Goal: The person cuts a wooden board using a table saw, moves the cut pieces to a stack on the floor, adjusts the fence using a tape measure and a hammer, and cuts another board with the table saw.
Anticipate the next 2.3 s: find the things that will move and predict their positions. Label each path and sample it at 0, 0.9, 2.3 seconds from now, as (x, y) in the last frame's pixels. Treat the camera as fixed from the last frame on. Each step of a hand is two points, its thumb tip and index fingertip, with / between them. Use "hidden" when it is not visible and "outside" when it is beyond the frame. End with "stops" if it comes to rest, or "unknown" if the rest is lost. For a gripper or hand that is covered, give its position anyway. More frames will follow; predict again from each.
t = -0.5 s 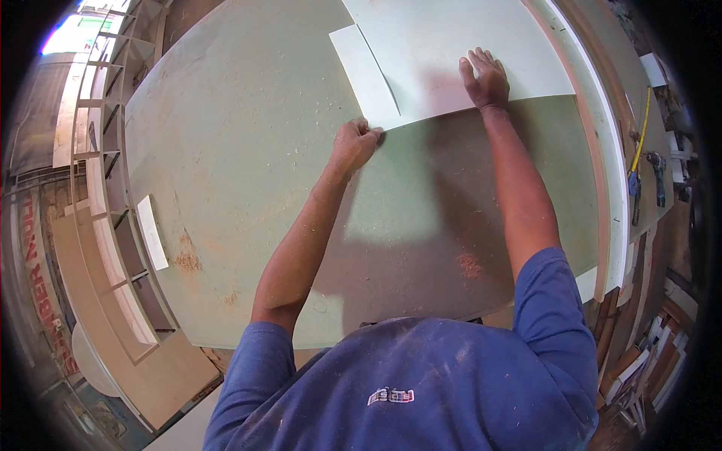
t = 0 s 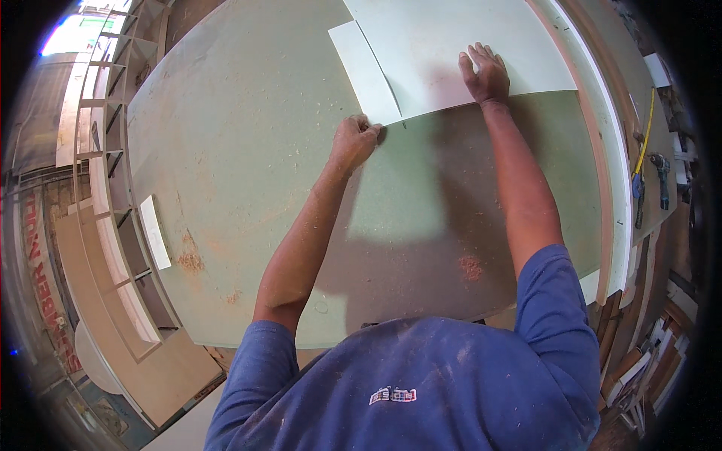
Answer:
large white board: (465, 43) (447, 15) outside
narrow white offcut strip: (365, 71) (362, 73) (355, 59)
left hand: (377, 127)/(375, 134) (375, 132)/(363, 126) (290, 322)/(296, 324)
right hand: (462, 56)/(470, 45) (451, 40)/(460, 33) (564, 154)/(564, 149)

